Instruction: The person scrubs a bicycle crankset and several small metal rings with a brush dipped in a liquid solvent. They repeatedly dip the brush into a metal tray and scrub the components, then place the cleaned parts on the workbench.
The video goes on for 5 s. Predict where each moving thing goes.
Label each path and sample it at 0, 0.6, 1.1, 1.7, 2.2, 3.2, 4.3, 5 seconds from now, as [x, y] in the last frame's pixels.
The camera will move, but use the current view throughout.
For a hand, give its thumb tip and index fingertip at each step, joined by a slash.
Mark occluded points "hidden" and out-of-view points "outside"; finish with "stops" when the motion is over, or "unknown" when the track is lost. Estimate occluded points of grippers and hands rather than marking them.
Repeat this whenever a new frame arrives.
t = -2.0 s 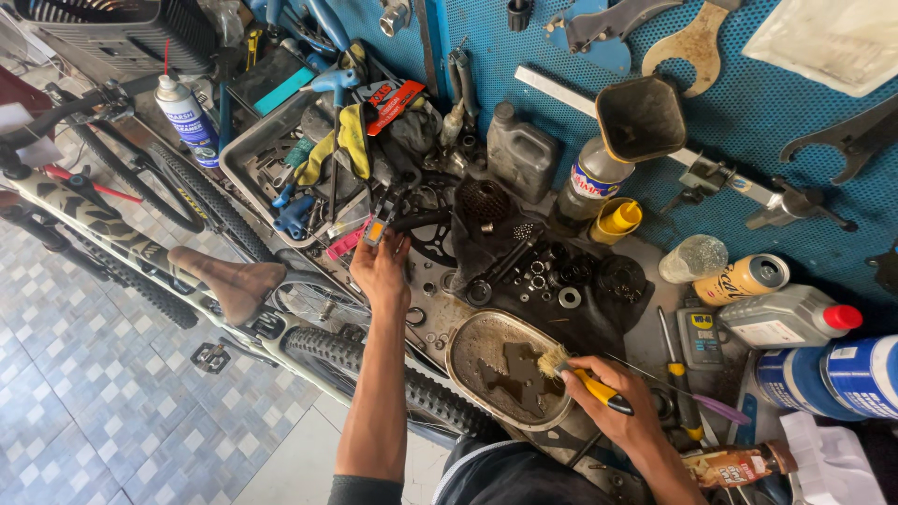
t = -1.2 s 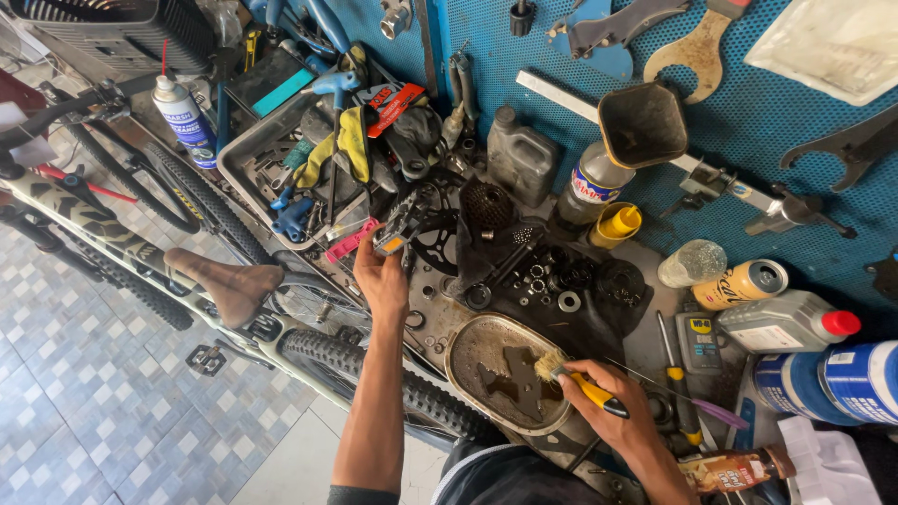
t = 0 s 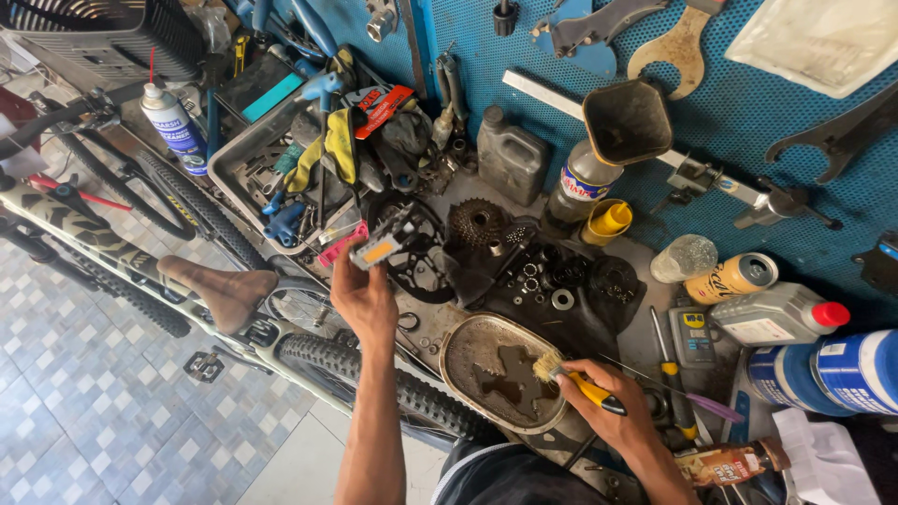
black bicycle crankset with pedal: [410, 248] [381, 201] [405, 225] [396, 242] [401, 246] [463, 278] [455, 276] [495, 334]
yellow-handled brush: [584, 384] [578, 382] [580, 383] [576, 384] [566, 394] [571, 404] [571, 404] [558, 416]
left hand: [378, 257]/[360, 236] [300, 201]/[294, 169] [273, 203]/[288, 180] [260, 216]/[273, 188] [269, 219]/[284, 192] [371, 253]/[368, 208] [353, 250]/[356, 221] [472, 321]/[482, 285]
right hand: [559, 381]/[565, 365] [554, 378]/[559, 364] [556, 378]/[561, 362] [552, 379]/[558, 364] [589, 399]/[545, 362] [547, 275]/[541, 261] [615, 304]/[614, 271] [572, 435]/[576, 412]

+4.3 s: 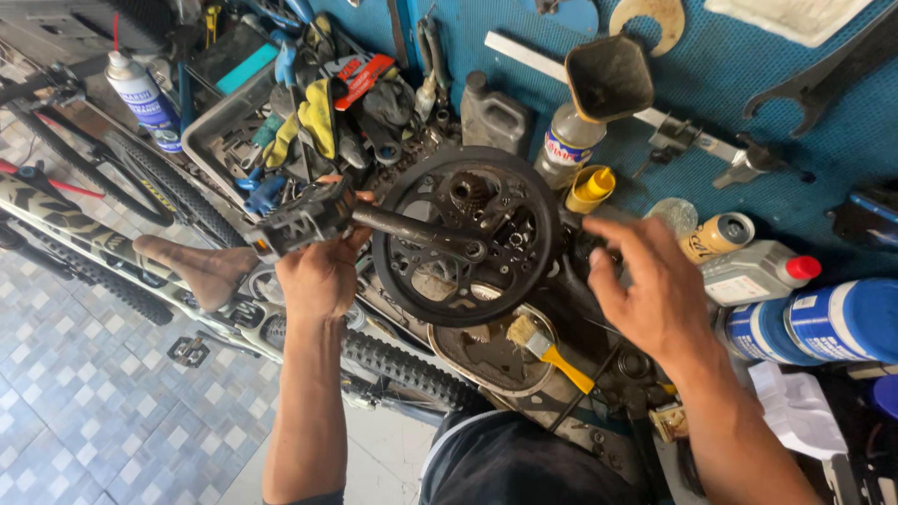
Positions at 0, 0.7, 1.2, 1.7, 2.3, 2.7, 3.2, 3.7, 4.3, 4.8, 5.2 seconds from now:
black bicycle crankset with pedal: [438, 238] [480, 295] [486, 327] [487, 335] [497, 335] [498, 328] [499, 331] [499, 331] [506, 334] [508, 331] [503, 326]
yellow-handled brush: [553, 356] [544, 371] [532, 410] [547, 408] [527, 409] [515, 409] [521, 413] [519, 424] [537, 414] [544, 413] [514, 414]
left hand: [331, 216]/[332, 186] [457, 283]/[465, 247] [479, 319]/[482, 264] [454, 334]/[497, 278] [509, 341]/[530, 300] [511, 335]/[531, 298] [509, 338]/[532, 299] [507, 339]/[531, 298] [518, 315]/[542, 299] [524, 325]/[542, 300] [500, 324]/[529, 291]
right hand: [597, 258]/[595, 225] [558, 390]/[561, 368] [530, 422]/[530, 396] [534, 393]/[538, 388] [523, 381]/[538, 379] [517, 382]/[531, 380] [519, 388]/[532, 387] [509, 412]/[522, 403] [538, 392]/[552, 392] [549, 385]/[562, 387] [508, 408]/[522, 404]

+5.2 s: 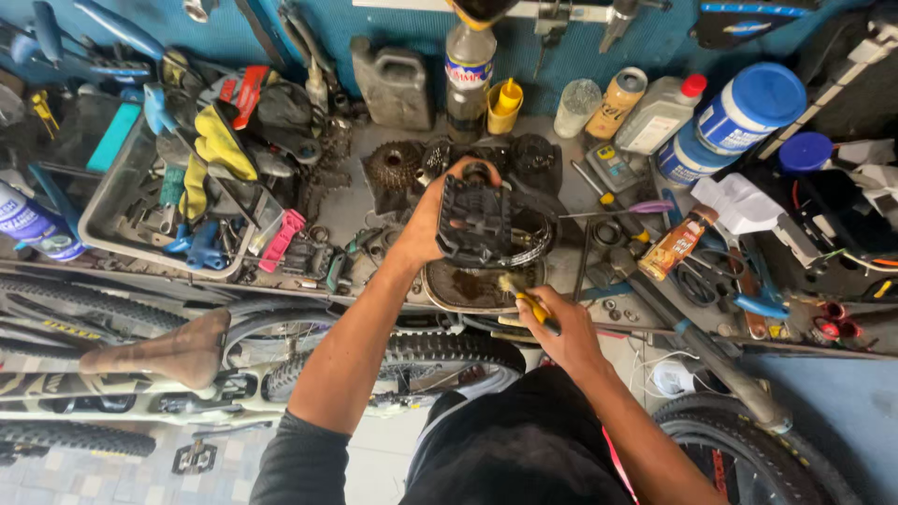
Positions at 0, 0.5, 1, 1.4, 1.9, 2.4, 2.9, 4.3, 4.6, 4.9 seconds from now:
black bicycle crankset with pedal: [487, 222] [481, 225] [484, 225] [479, 222] [481, 216] [482, 212] [483, 202] stops
yellow-handled brush: [530, 303] [533, 262] [543, 263] [543, 269] [536, 299] [511, 286] [488, 278] [464, 267] stops
left hand: [484, 218]/[493, 185] [479, 186]/[491, 178] [479, 221]/[495, 185] [480, 195]/[491, 179] [477, 189]/[483, 169] [482, 186]/[483, 160] [487, 182]/[486, 154] [481, 180]/[483, 150] stops
right hand: [522, 308]/[531, 301] [514, 250]/[526, 241] [524, 262]/[531, 251] [523, 257]/[530, 250] [529, 305]/[533, 290] [504, 287]/[510, 278] [480, 281]/[488, 272] [453, 273]/[456, 268] [457, 273]/[465, 265] [454, 253]/[468, 248]

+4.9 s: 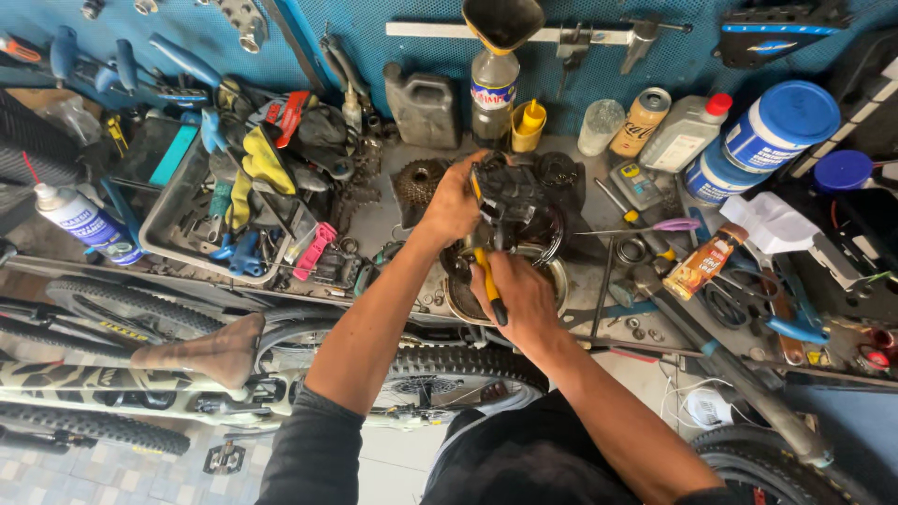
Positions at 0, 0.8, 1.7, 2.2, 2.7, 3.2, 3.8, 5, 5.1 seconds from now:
yellow-handled brush: [485, 275] [477, 251] [513, 271] [527, 287] [503, 274] [482, 279] [489, 300] [498, 274] [505, 289]
left hand: [508, 188]/[514, 163] [495, 181]/[504, 158] [491, 186]/[506, 162] [498, 185]/[506, 166] [502, 192]/[510, 172] [491, 185]/[508, 160] [496, 187]/[506, 169] [492, 187]/[509, 160] [486, 190]/[507, 161]
right hand: [477, 266]/[491, 261] [471, 243]/[487, 241] [511, 285]/[512, 266] [518, 300]/[522, 281] [495, 279]/[505, 269] [472, 276]/[481, 269] [482, 307]/[488, 298] [492, 287]/[504, 280] [498, 289]/[506, 279]

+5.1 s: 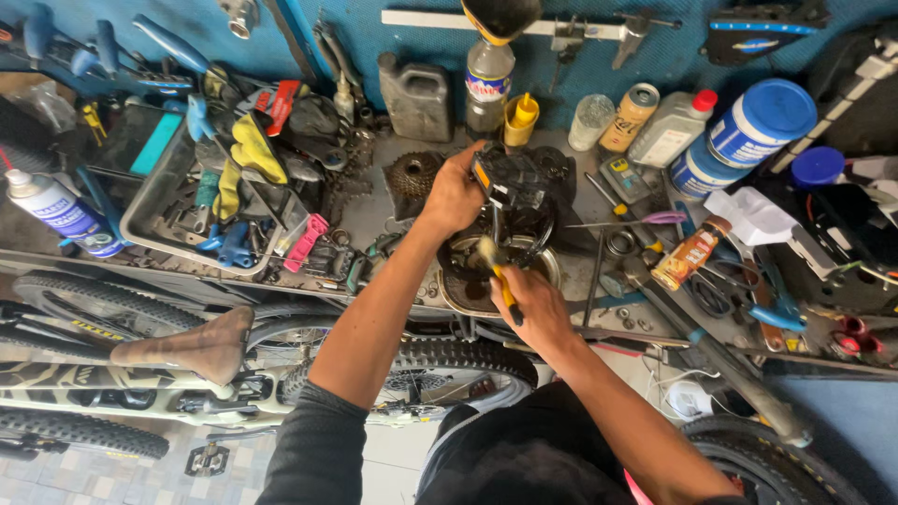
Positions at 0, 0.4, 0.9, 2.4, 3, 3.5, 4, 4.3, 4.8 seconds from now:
black bicycle crankset with pedal: [504, 210] [504, 210] [506, 212] [515, 221] [517, 216] [516, 219] stops
yellow-handled brush: [501, 279] [523, 277] [529, 278] [559, 276] [556, 279] [555, 296] [550, 282] [545, 287] [571, 258]
left hand: [482, 181]/[503, 152] [488, 180]/[509, 157] [505, 179]/[513, 160] [503, 182]/[524, 157] [503, 186]/[525, 161] [496, 187]/[520, 163] [501, 189]/[525, 163] [510, 187]/[526, 161] [513, 189]/[529, 167]
right hand: [494, 280]/[502, 269] [519, 283]/[525, 273] [523, 286]/[528, 272] [552, 276]/[558, 272] [550, 268]/[551, 270] [545, 287]/[544, 291] [548, 274]/[546, 279] [535, 281]/[540, 280] [559, 253]/[567, 247]

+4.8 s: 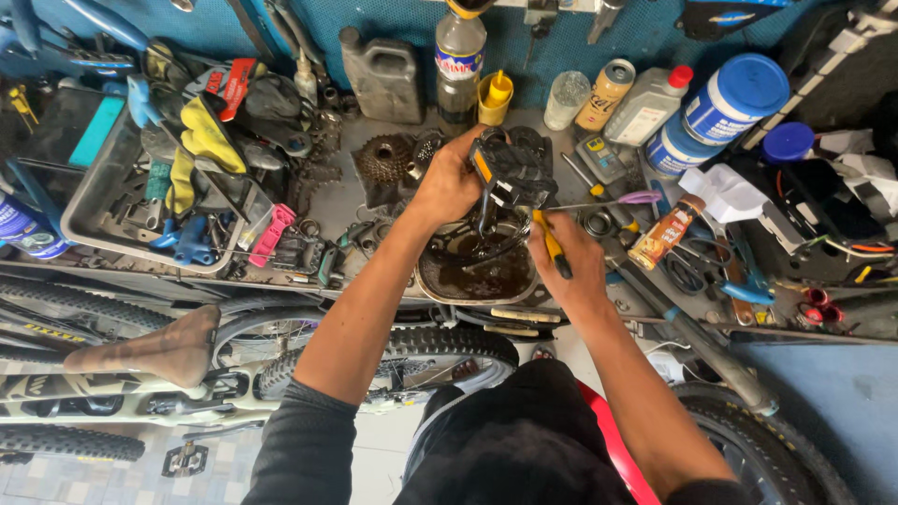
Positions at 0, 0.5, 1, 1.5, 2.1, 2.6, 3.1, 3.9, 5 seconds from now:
black bicycle crankset with pedal: [494, 205] [498, 204] [506, 207] [482, 208] [450, 200] [438, 204] [466, 222] [469, 212] [473, 206]
yellow-handled brush: [549, 238] [548, 238] [563, 239] [618, 266] [612, 277] [533, 284] [524, 293] [504, 279] [472, 263]
left hand: [488, 169]/[504, 145] [492, 174]/[508, 134] [505, 179]/[518, 147] [504, 174]/[483, 139] [405, 124]/[455, 151] [350, 96]/[417, 145] [451, 113]/[464, 140] [451, 95]/[466, 122] [463, 99]/[477, 121]
right hand: [537, 234]/[544, 228] [535, 231]/[547, 228] [554, 230]/[561, 225] [612, 253]/[606, 261] [603, 270]/[598, 271] [525, 294]/[527, 274] [516, 301]/[524, 285] [496, 281]/[499, 269] [462, 274]/[464, 261]

